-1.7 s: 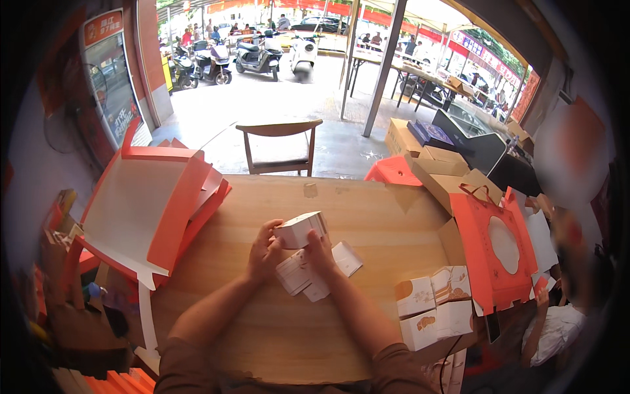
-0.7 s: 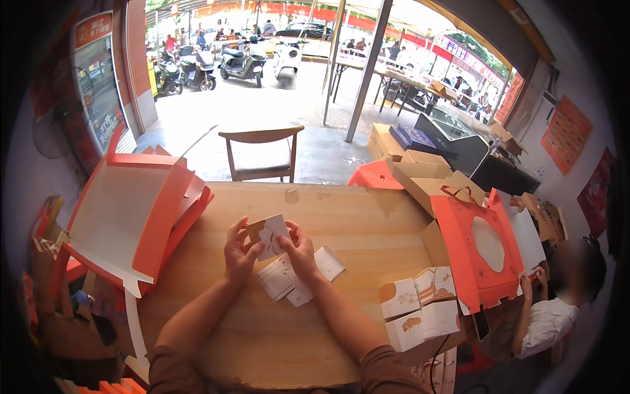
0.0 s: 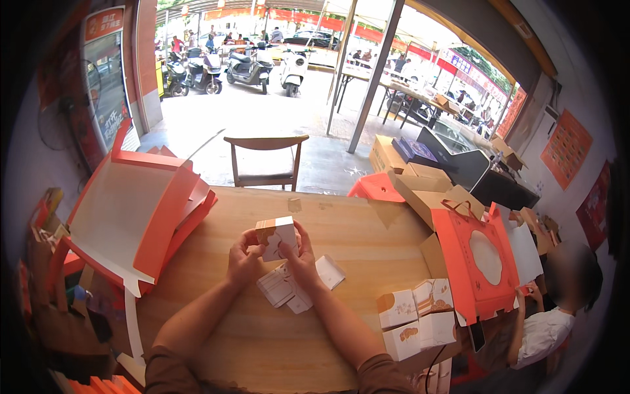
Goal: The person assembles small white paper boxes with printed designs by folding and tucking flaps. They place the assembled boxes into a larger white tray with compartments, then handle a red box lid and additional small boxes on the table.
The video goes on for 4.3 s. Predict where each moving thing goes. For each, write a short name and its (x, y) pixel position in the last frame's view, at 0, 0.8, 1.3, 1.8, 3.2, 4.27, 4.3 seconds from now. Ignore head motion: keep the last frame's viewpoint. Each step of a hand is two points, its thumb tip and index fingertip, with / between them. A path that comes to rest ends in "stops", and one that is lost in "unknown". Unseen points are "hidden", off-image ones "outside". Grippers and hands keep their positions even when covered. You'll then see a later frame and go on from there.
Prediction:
small white printed paper box: (276, 238) (273, 241) (272, 243) (267, 246) (290, 241) stops
left hand: (262, 245)/(262, 231) (262, 242)/(259, 239) (264, 243)/(256, 236) (250, 237)/(245, 226) (264, 244)/(266, 236) (266, 249)/(261, 227) (266, 249)/(260, 227)
right hand: (285, 243)/(293, 221) (280, 248)/(284, 229) (281, 247)/(283, 230) (284, 253)/(287, 231) (285, 255)/(284, 244) stops

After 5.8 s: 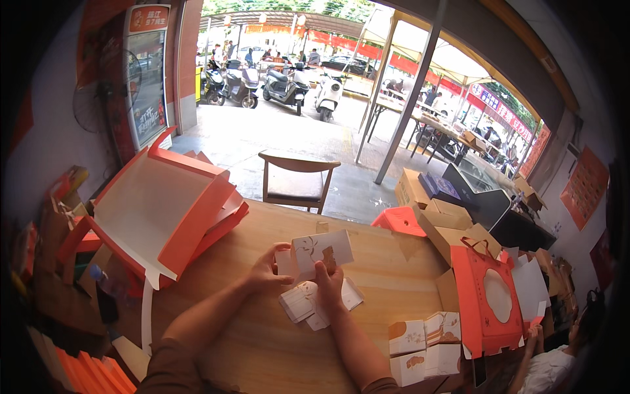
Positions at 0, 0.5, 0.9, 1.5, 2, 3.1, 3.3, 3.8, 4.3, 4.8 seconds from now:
small white printed paper box: (318, 253) (307, 254) (307, 257) (307, 259) (304, 265) (305, 266) (305, 263) (294, 261) (294, 267) (292, 274)
left hand: (293, 277)/(291, 249) (279, 259)/(283, 247) (286, 266)/(285, 242) (285, 261)/(287, 253) (275, 257)/(286, 261) (287, 272)/(291, 261) (290, 276)/(296, 259) (276, 251)/(282, 256) (270, 251)/(279, 257) (285, 265)/(286, 252)
right hand: (315, 262)/(315, 256) (304, 265)/(312, 255) (299, 272)/(301, 268) (298, 276)/(303, 267) (306, 266)/(306, 262) (307, 267)/(304, 267) (307, 266)/(304, 267) (308, 265)/(307, 264) (306, 265)/(308, 257) (325, 262)/(327, 247)

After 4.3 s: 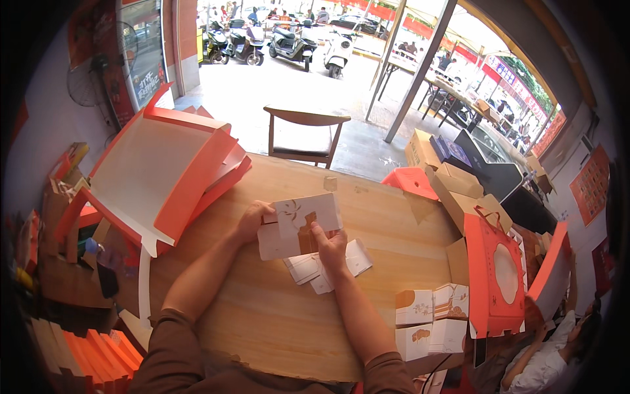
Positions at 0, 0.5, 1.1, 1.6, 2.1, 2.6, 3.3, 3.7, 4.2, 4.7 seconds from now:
small white printed paper box: (299, 226) (298, 233) (301, 235) (311, 239) (309, 251) (294, 256) stops
small white paper box with gold corner: (413, 305) (413, 305) (413, 305) (413, 305) (413, 305) (413, 305) (413, 305) (410, 293) (294, 200) (301, 216)
left hand: (274, 208)/(284, 215) (290, 223)/(292, 209) (310, 252)/(320, 228) (309, 268)/(312, 238) (309, 269)/(313, 242) (342, 282)/(348, 275) (387, 299)/(414, 272) (387, 298)/(417, 272) (268, 203)/(296, 205) (290, 219)/(291, 200)
right hand: (313, 224)/(315, 215) (333, 221)/(336, 205) (329, 227)/(329, 208) (308, 235)/(301, 230) (311, 227)/(304, 220) (295, 227)/(290, 219) (295, 225)/(289, 220) (297, 227)/(292, 222) (313, 221)/(310, 204) (310, 226)/(322, 201)

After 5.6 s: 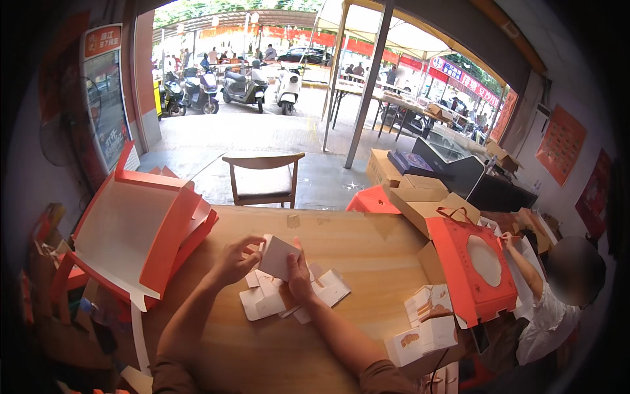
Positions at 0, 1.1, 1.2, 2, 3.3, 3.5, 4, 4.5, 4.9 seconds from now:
small white paper box with gold corner: (279, 258) (277, 257) (271, 256) (288, 244) (283, 248) (281, 246) (276, 250) (270, 250) (265, 253)
left hand: (260, 255)/(263, 241) (251, 251)/(251, 228) (247, 242)/(244, 221) (269, 255)/(267, 244) (267, 254)/(267, 243) (264, 250)/(262, 242) (261, 255)/(256, 230) (259, 254)/(256, 239) (261, 256)/(265, 240)
right hand: (292, 254)/(295, 240) (291, 255)/(287, 245) (286, 260)/(283, 249) (280, 261)/(290, 242) (274, 266)/(286, 247) (277, 264)/(286, 248) (282, 261)/(290, 247) (282, 259)/(298, 243) (276, 266)/(290, 248)

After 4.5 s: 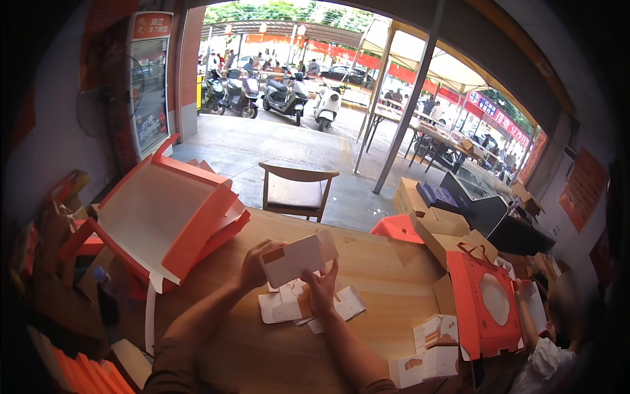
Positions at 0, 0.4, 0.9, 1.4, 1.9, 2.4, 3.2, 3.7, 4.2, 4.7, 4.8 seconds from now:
small white paper box with gold corner: (296, 258) (291, 260) (293, 260) (295, 267) (303, 273) (294, 296) (286, 300) stops
small white paper box with gold stripes: (436, 332) (436, 332) (436, 332) (436, 332) (436, 332) (436, 332) (436, 332) (442, 332) (406, 301) (286, 255) (291, 257)
left hand: (285, 260)/(285, 245) (287, 262)/(292, 248) (271, 259)/(281, 250) (276, 265)/(280, 264) (298, 284)/(299, 258) (304, 304)/(302, 273) (305, 288)/(317, 275) (436, 342)/(443, 324) (392, 314)/(405, 289) (276, 275)/(263, 247) (286, 281)/(271, 250)
right hand: (306, 269)/(323, 257) (299, 274)/(315, 260) (306, 269)/(319, 263) (315, 270)/(321, 262) (311, 276)/(318, 256) (309, 272)/(310, 257) (290, 271)/(286, 253) (286, 272)/(281, 258) (284, 270)/(280, 259) (296, 275)/(296, 258) (291, 277)/(298, 258)

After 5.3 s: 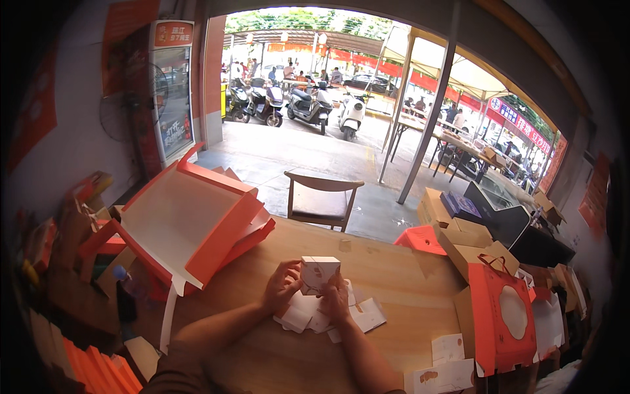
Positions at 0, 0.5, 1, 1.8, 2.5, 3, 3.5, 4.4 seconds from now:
left hand: (301, 281)/(299, 263) (300, 279)/(298, 259) (302, 282)/(295, 258) (289, 266)/(290, 255) (273, 255)/(281, 256) (300, 281)/(299, 275) (299, 283)/(302, 273) (298, 272)/(304, 260)
right hand: (323, 286)/(325, 267) (322, 284)/(331, 267) (324, 281)/(331, 266) (326, 288)/(325, 271) (334, 278)/(319, 274) (311, 292)/(317, 272) (309, 292)/(314, 274) (317, 286)/(335, 264)

